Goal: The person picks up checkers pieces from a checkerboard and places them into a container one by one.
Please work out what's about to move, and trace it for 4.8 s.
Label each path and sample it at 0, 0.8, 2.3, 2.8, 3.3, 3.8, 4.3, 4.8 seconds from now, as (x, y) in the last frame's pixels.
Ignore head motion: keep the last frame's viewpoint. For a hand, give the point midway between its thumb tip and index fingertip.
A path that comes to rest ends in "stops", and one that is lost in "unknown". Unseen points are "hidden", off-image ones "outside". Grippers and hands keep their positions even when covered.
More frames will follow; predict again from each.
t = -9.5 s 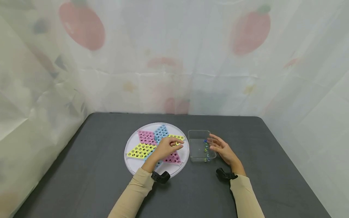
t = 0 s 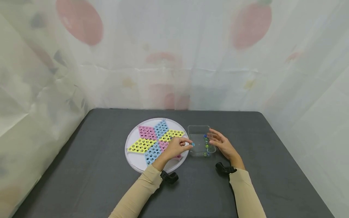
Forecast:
light blue marble: (194, 144) (200, 154) stops
left hand: (190, 146) (187, 144) (170, 136) (169, 137) stops

